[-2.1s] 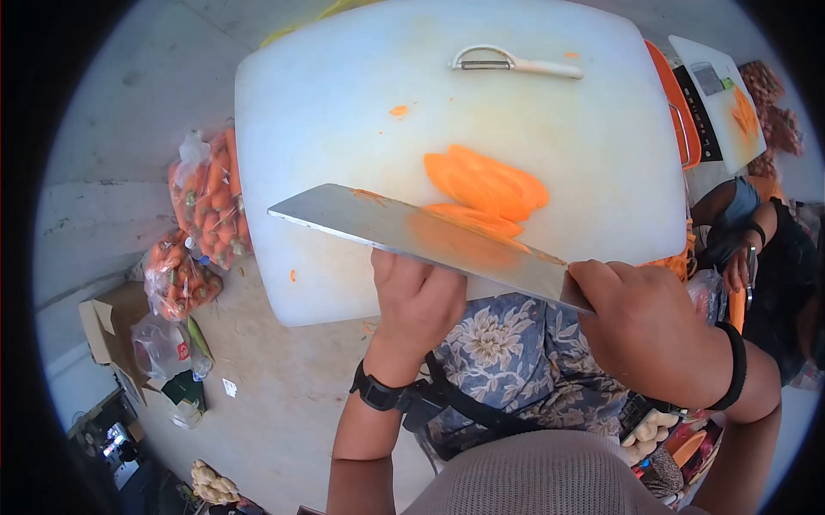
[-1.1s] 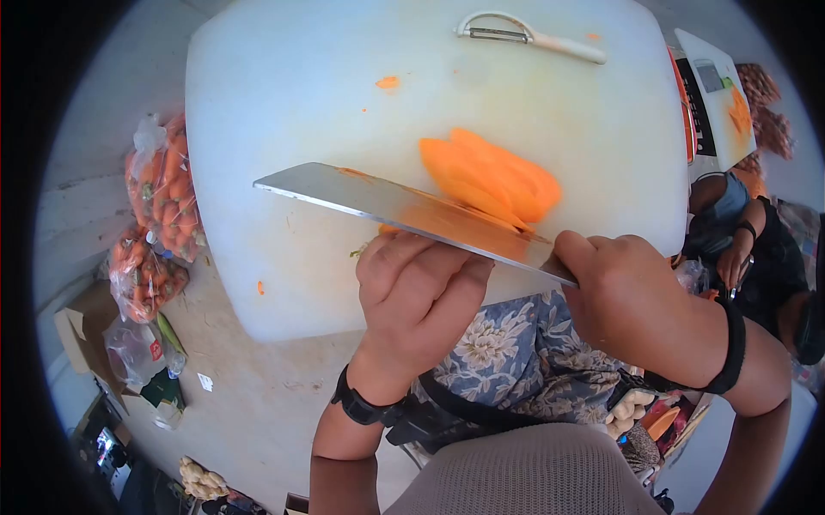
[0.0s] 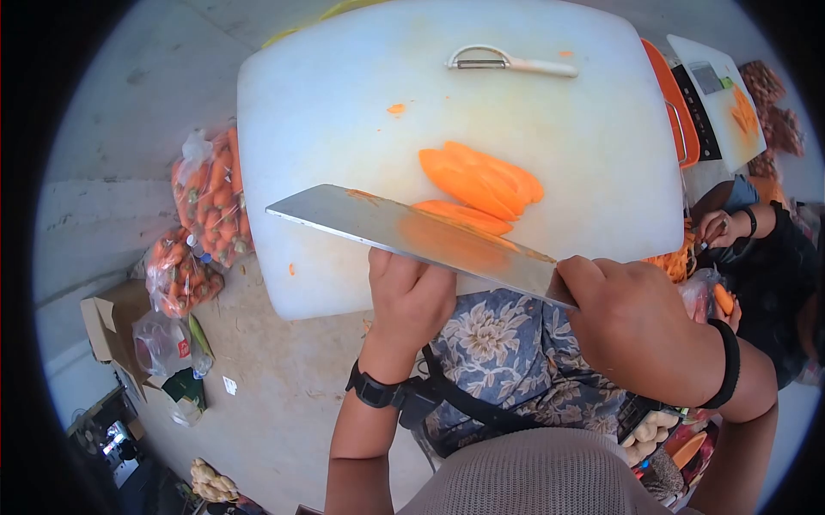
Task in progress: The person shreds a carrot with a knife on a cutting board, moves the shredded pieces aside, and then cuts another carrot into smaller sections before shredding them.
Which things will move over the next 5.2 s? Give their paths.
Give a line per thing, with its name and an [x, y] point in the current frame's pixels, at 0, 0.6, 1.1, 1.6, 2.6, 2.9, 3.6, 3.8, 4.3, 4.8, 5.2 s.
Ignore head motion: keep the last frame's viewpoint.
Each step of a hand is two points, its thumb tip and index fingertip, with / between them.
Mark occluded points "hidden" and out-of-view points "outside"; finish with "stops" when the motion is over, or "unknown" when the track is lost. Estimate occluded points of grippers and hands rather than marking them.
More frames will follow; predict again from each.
steel cleaver: [423, 237] [435, 238] [411, 200] [472, 213] [633, 169] [629, 170] [635, 163] [640, 165] [633, 160] [617, 171] [548, 194]
peeled carrot with stem: hidden hidden [419, 222] [407, 237] [389, 147] [372, 152] stops
bunch of cut carrot pieces: [481, 182] [481, 182] [481, 182] [481, 182] [481, 182] [481, 178] [507, 182] [509, 181] [517, 213] [514, 231] [501, 227]
left hand: [442, 259]/[457, 240] [450, 266]/[464, 248] [466, 243]/[466, 234] [404, 259]/[396, 229] [399, 172]/[391, 111] [464, 214]/[448, 157] [551, 215]/[526, 160] [551, 201]/[525, 171] [558, 227]/[527, 199] [531, 268]/[523, 233] [510, 266]/[519, 239]
right hand: [576, 310]/[576, 295] [594, 303]/[595, 287] [548, 257]/[544, 240] [587, 280]/[594, 276] [663, 249]/[662, 251] [658, 251]/[656, 248] [659, 243]/[659, 241] [661, 245]/[660, 244] [656, 242]/[657, 240] [655, 247]/[663, 253] [634, 248]/[648, 248]

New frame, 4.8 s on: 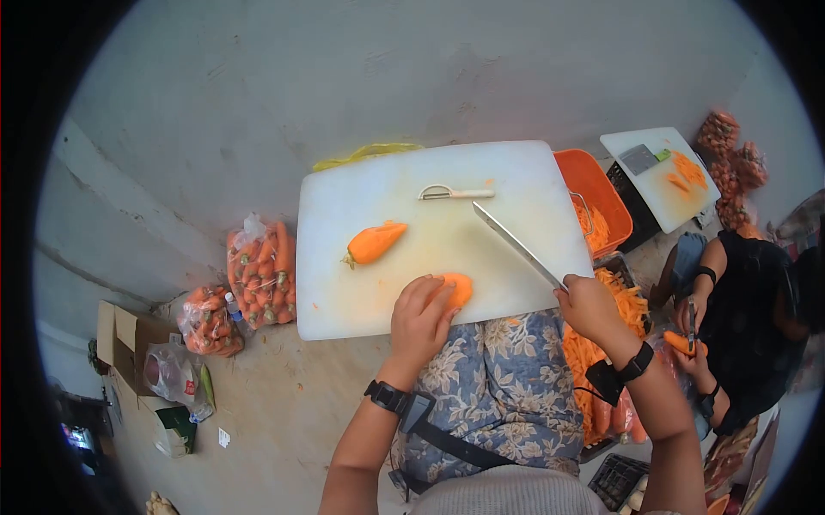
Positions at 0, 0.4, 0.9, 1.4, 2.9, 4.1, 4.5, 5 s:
steel cleaver: [520, 247] [469, 266] [463, 280] [460, 306] [448, 312] [446, 304] [424, 302] [442, 309]
left hand: [457, 307]/[448, 284] [448, 311]/[448, 290] [443, 307]/[446, 291] [439, 323]/[443, 309] stops
right hand: [558, 293]/[570, 298] [528, 289]/[541, 288] [527, 303]/[527, 294] [539, 320]/[522, 294] [526, 307]/[518, 295] [528, 307]/[522, 297] [517, 306]/[510, 296] [533, 310]/[522, 298]

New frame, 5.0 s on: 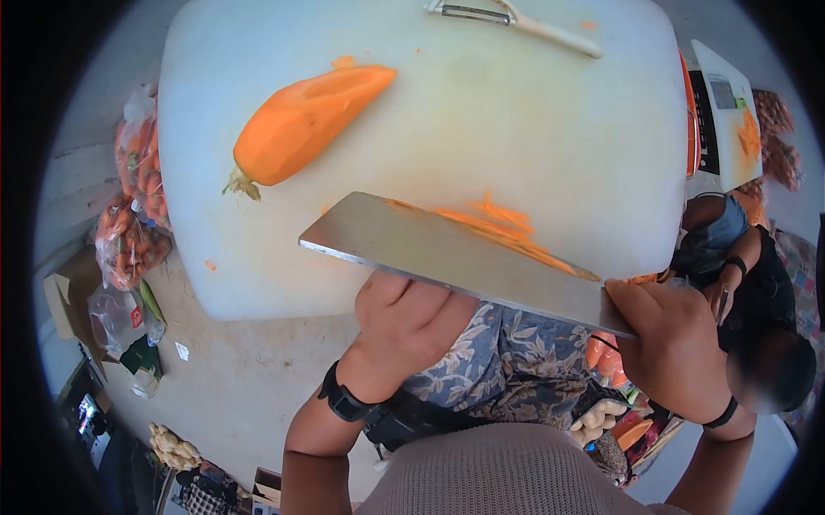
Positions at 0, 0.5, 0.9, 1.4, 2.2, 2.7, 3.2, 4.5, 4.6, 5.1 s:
steel cleaver: [458, 260] [438, 252] [459, 266] [426, 234] [447, 266] [456, 268] [418, 236] [433, 265] [430, 245] [418, 238]
left hand: [452, 290]/[473, 273] [448, 285]/[470, 266] [448, 293]/[468, 273] [458, 282]/[472, 267] [444, 289]/[460, 273] [442, 298]/[457, 282] [454, 282]/[468, 265] [449, 295]/[465, 278] [454, 286]/[471, 267] [448, 277]/[464, 264]
right hand: [626, 325]/[624, 312] [608, 323]/[602, 304] [619, 334]/[625, 327] [585, 297]/[590, 289] [615, 341]/[617, 328] [620, 334]/[618, 313] [582, 296]/[583, 288] [597, 325]/[602, 318] [591, 311]/[597, 304] [588, 318]/[583, 303]

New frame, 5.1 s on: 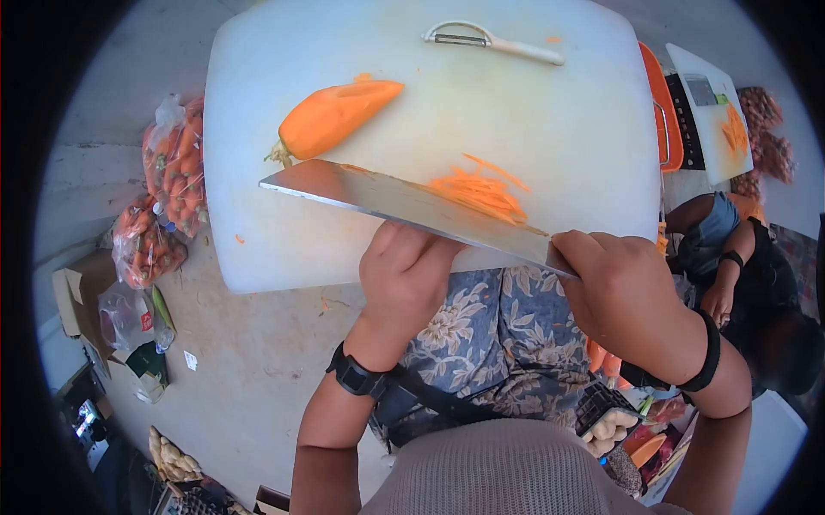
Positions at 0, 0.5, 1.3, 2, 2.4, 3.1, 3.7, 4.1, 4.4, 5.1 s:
steel cleaver: [419, 211] [435, 222] [429, 221] [400, 193] [420, 210] [402, 192] [434, 220] [429, 230] [404, 184] [418, 217]
right hand: [571, 277]/[563, 260] [577, 279]/[579, 271] [579, 285]/[571, 263] [525, 249]/[534, 239] [563, 276]/[565, 262] [532, 251]/[541, 240] [582, 289]/[574, 270] [578, 285]/[577, 270] [536, 256]/[536, 241] [558, 279]/[560, 269]

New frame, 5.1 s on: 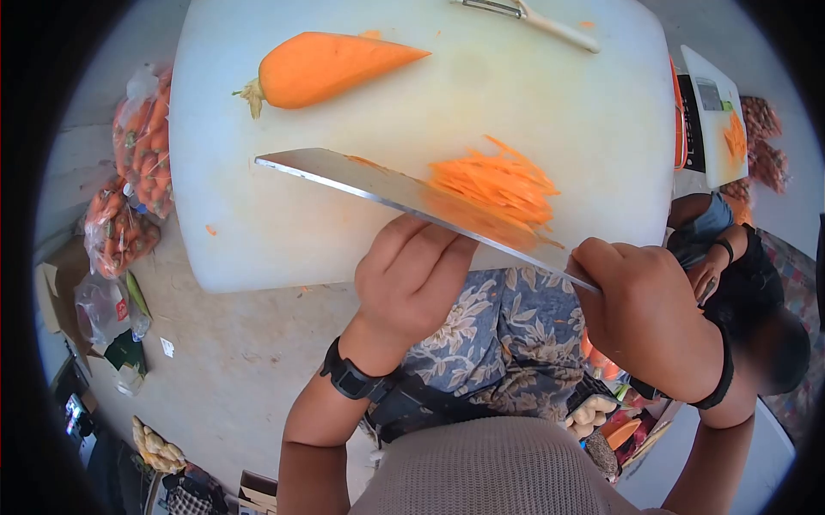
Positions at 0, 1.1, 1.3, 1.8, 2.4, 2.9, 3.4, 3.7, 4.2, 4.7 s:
steel cleaver: [425, 206] [416, 192] [426, 152] [439, 193] [429, 186] [408, 171] [432, 178] [416, 170] [437, 170] [454, 206]
left hand: [451, 251]/[464, 230] [453, 246]/[464, 227] [462, 238]/[471, 223] [453, 243]/[462, 222] [454, 240]/[462, 221] [454, 240]/[464, 223] [453, 239]/[462, 218] [453, 237]/[464, 219] [433, 226]/[437, 220] [403, 211]/[385, 187]
right hand: [581, 286]/[585, 277] [576, 278]/[576, 268] [543, 251]/[559, 246] [577, 295]/[592, 290] [566, 269]/[580, 266] [561, 274]/[576, 270] [562, 282]/[575, 272] [547, 268]/[558, 260] [535, 262]/[552, 259] [544, 292]/[553, 279]

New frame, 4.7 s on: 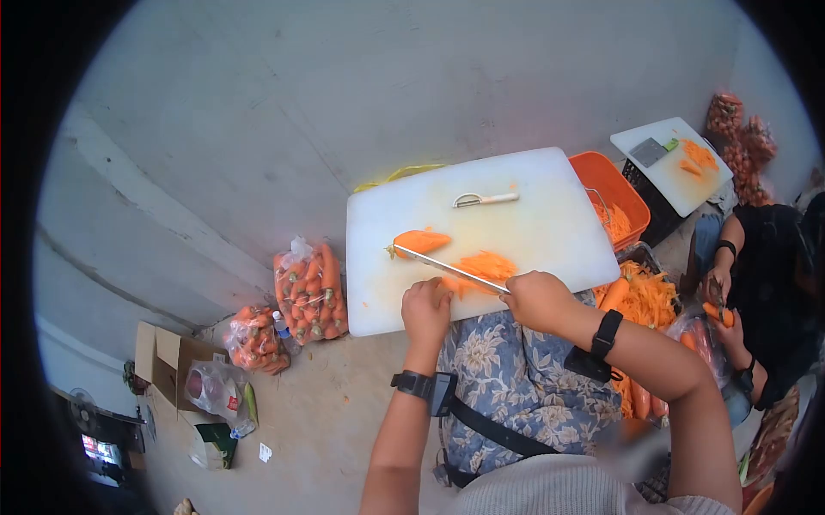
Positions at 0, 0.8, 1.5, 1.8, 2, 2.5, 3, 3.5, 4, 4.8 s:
steel cleaver: [451, 269] [444, 272] [448, 261] [462, 261] [463, 263] [457, 275] [451, 279] [472, 241] [461, 293] [522, 248]
bunch of cut carrot pieces: [480, 273] [482, 268] [481, 274] [486, 271] [485, 273] [483, 271] [486, 274] [481, 270] [481, 270] [590, 290]
left hand: [447, 294]/[438, 284] [469, 297]/[465, 293] [467, 298]/[463, 290] [470, 291]/[461, 279] [473, 299]/[464, 284] [468, 299]/[465, 292] [468, 294]/[466, 292] [467, 280]/[462, 274] [396, 292]/[394, 277] [395, 294]/[396, 282]
right hand: [505, 300]/[516, 300] [496, 300]/[507, 299] [499, 292]/[511, 292] [507, 293]/[521, 295] [510, 298]/[523, 299] [515, 303]/[527, 303] [515, 306]/[520, 303] [512, 287]/[525, 289] [503, 318]/[519, 321] [553, 278]/[560, 277]

